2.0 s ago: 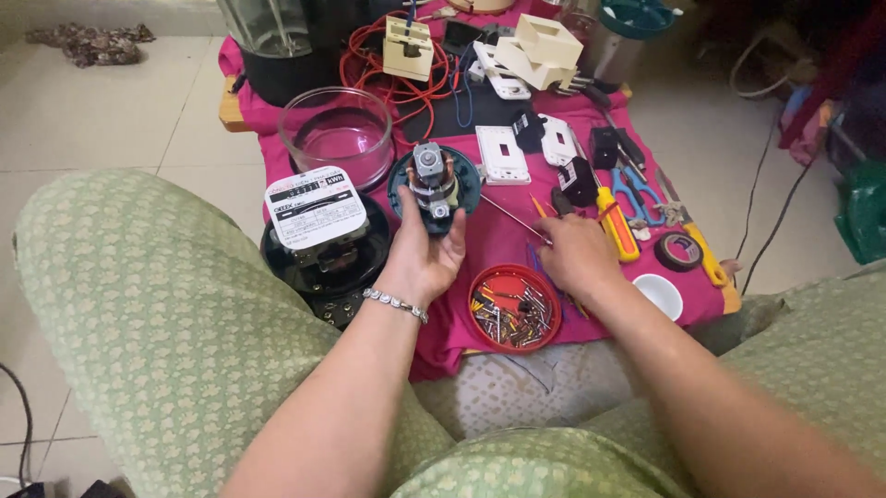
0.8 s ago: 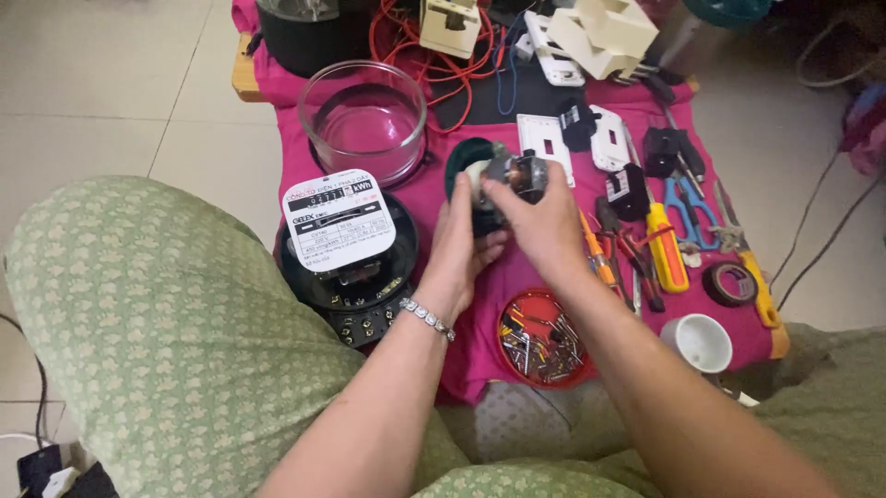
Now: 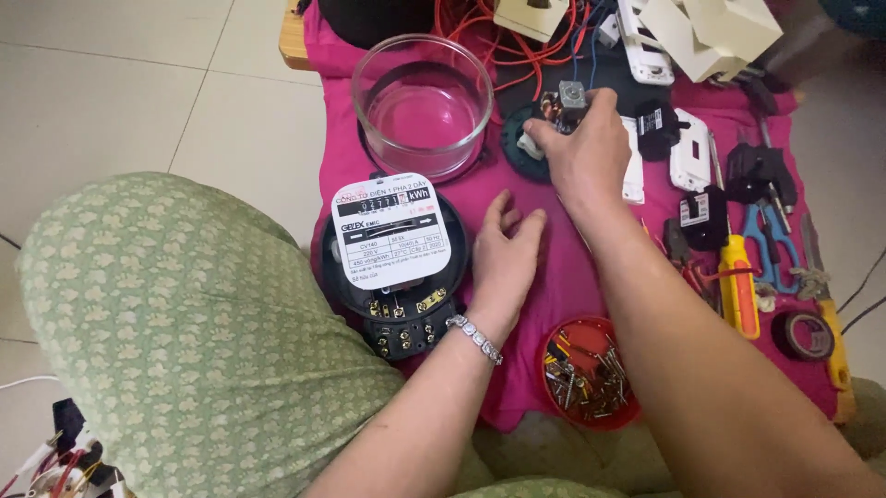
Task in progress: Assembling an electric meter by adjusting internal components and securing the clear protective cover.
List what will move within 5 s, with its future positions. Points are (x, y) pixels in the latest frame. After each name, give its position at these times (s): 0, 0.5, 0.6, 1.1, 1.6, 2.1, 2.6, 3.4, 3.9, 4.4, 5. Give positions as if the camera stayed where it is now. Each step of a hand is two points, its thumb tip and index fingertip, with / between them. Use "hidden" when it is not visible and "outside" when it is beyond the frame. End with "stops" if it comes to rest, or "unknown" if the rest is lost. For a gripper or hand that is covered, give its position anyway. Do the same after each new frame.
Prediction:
red round tray of screws: (588, 371) (588, 371) (588, 371) (588, 371) (588, 371) (600, 387) (606, 368) (607, 296) (616, 297) (615, 304) (610, 307)
long thin screwdriver: (580, 256) (580, 256) (580, 256) (580, 256) (580, 256) (594, 284) (629, 286) (660, 286) (683, 296) (683, 296) hidden
left hand: (538, 217)/(507, 195) (568, 244)/(537, 207) (577, 259)/(553, 214) (585, 324)/(583, 299) (590, 337)/(582, 328) (590, 362)/(584, 344) (584, 348)/(579, 331) (568, 289)/(559, 274) (579, 304)/(568, 277) (570, 334)/(559, 293) (493, 403)/(499, 388)
right hand: (531, 125)/(586, 101) (592, 227)/(619, 186) (610, 250)/(628, 215) (641, 338)/(639, 318) (662, 361)/(656, 332) (655, 345)/(652, 328) (659, 346)/(666, 337) (669, 348)/(666, 331) (664, 349)/(656, 324) (613, 333)/(605, 322) (476, 277)/(476, 269)

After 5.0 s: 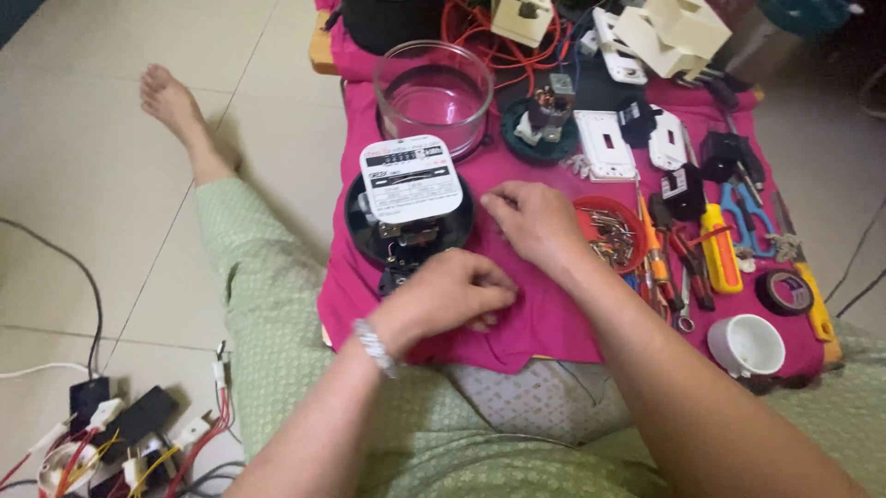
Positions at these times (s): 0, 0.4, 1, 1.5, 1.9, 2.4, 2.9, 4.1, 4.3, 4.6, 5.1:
black electric meter with white faceplate: (410, 209) (415, 210) (481, 214) (512, 208) (507, 215) (506, 207) (509, 208) (511, 220) stops
left hand: (504, 301)/(509, 297) (333, 218)/(327, 230) (422, 223)/(410, 214) (462, 220)/(446, 202) (459, 238)/(439, 205) (478, 268)/(435, 198) (441, 215)/(441, 200) (417, 112)/(388, 122) (419, 119)/(387, 114) (422, 129)/(381, 123) (410, 134)/(376, 112)
right hand: (491, 202)/(490, 203) (464, 217)/(468, 209) (522, 237)/(520, 242) (550, 232)/(554, 219) (547, 237)/(549, 218) (527, 263)/(559, 219) (534, 276)/(563, 214) (579, 252)/(570, 219) (574, 248)/(567, 218) (571, 248)/(565, 220) (567, 241)/(564, 216)

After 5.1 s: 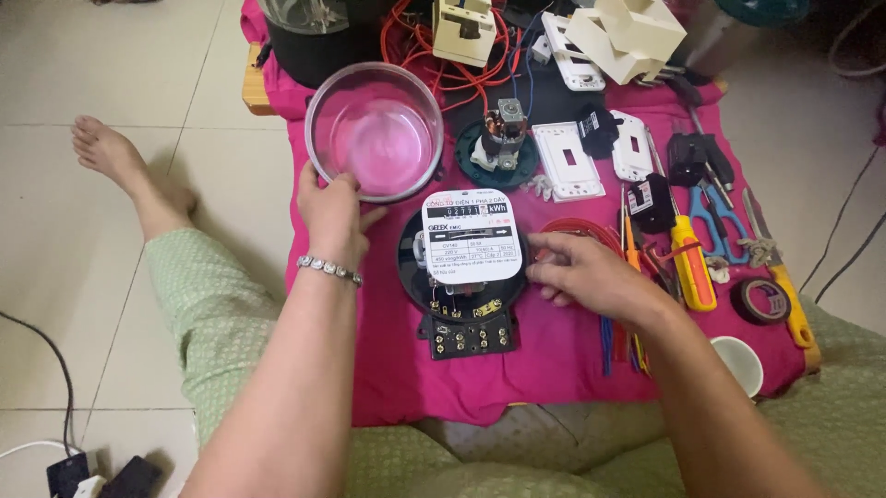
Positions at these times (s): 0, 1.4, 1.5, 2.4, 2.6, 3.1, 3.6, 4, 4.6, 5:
clear glass meter cover: (374, 133) (546, 232) (541, 228) (483, 227) (478, 234) (474, 246) stops
left hand: (352, 179)/(315, 157) (476, 201)/(464, 128) (473, 222)/(458, 124) (378, 210)/(408, 232) (383, 209)/(408, 229) (389, 225)/(405, 242) (389, 228)/(404, 242) (390, 232)/(406, 253) (376, 249)/(386, 250) (390, 269)/(386, 270)
right hand: (532, 274)/(528, 244) (615, 197)/(581, 194) (613, 187)/(566, 172) (550, 178)/(547, 187) (537, 200)/(533, 197) (521, 212)/(522, 218) (531, 206)/(527, 210) (529, 211)/(525, 210) (534, 233)/(534, 214) (533, 227)/(534, 217)

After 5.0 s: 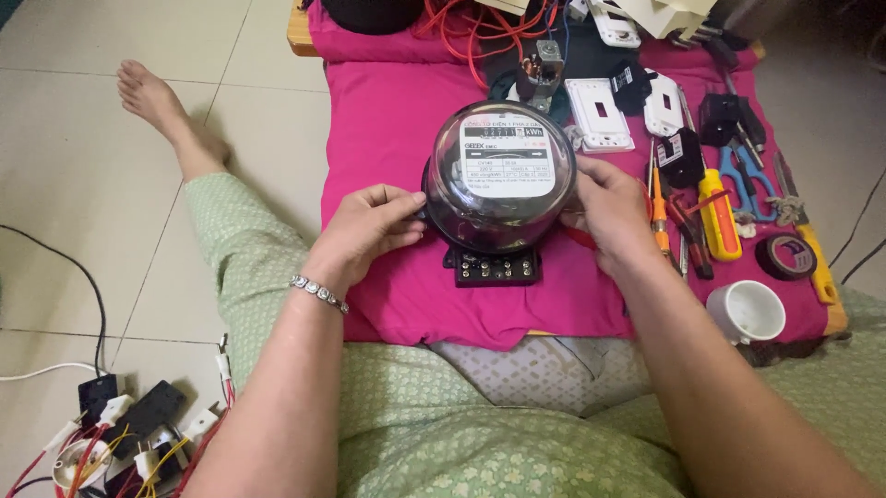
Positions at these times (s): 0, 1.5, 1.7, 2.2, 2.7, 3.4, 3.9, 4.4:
black electric meter with white faceplate: (497, 190) (500, 185) (498, 186) (500, 185) (501, 188) (495, 185) (481, 175) (479, 173)
clear glass meter cover: (500, 174) (502, 171) (499, 172) (501, 171) (501, 173) (495, 170) (482, 161) (482, 159)
left hand: (421, 197)/(415, 202) (411, 136)/(443, 134) (407, 140)/(442, 135) (403, 145)/(438, 136) (413, 148)/(429, 142) (403, 142)/(414, 176) (413, 96)/(416, 128) (389, 171)/(385, 197)
right hand: (562, 165)/(563, 159) (534, 252)/(528, 260) (533, 245)/(530, 255) (575, 202)/(579, 182) (575, 200)/(569, 178) (535, 255)/(542, 221) (491, 271)/(511, 246) (569, 151)/(564, 146)

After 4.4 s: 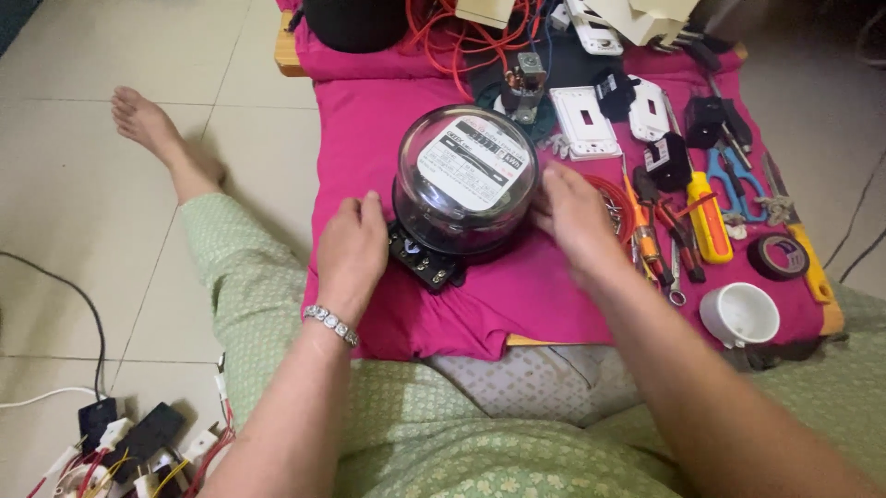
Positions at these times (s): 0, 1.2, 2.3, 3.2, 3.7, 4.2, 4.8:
black electric meter with white faceplate: (462, 194) (450, 209) (499, 243) (490, 243) (487, 244) stops
clear glass meter cover: (467, 178) (452, 195) (507, 235) (500, 234) (496, 234) (488, 233) (488, 234)
left hand: (375, 193)/(373, 217) (369, 217)/(361, 245) (422, 207)/(416, 219) (382, 235)/(395, 226) (402, 240)/(402, 240) stops
right hand: (552, 168)/(548, 162) (518, 133)/(520, 162) (553, 232)/(547, 239) (568, 242)/(566, 242) stops

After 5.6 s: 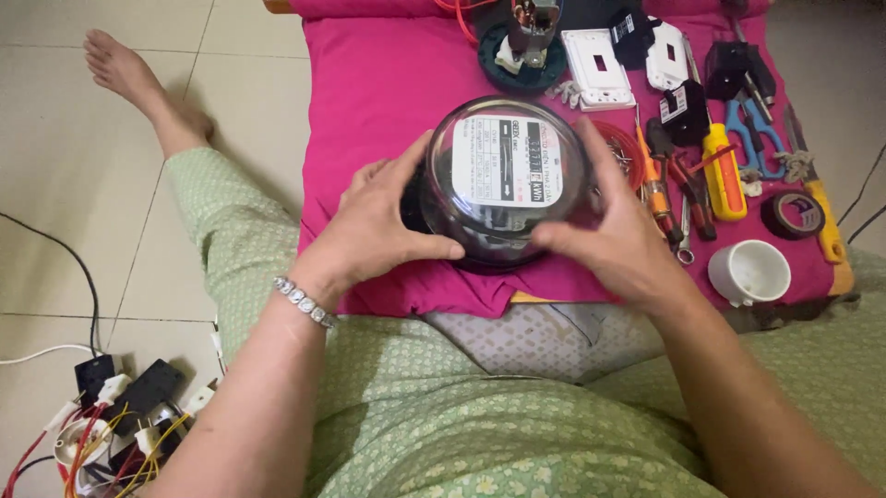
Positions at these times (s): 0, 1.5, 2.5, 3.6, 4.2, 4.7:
left hand: (455, 264)/(430, 134) (460, 270)/(428, 156) (490, 204)/(440, 116) (471, 212)/(434, 126) (471, 213)/(432, 138) (471, 217)/(433, 136)
right hand: (531, 240)/(581, 114) (524, 267)/(579, 122) (591, 205)/(589, 188) (629, 162)/(617, 148) (643, 173)/(633, 168) (652, 164)/(628, 156)

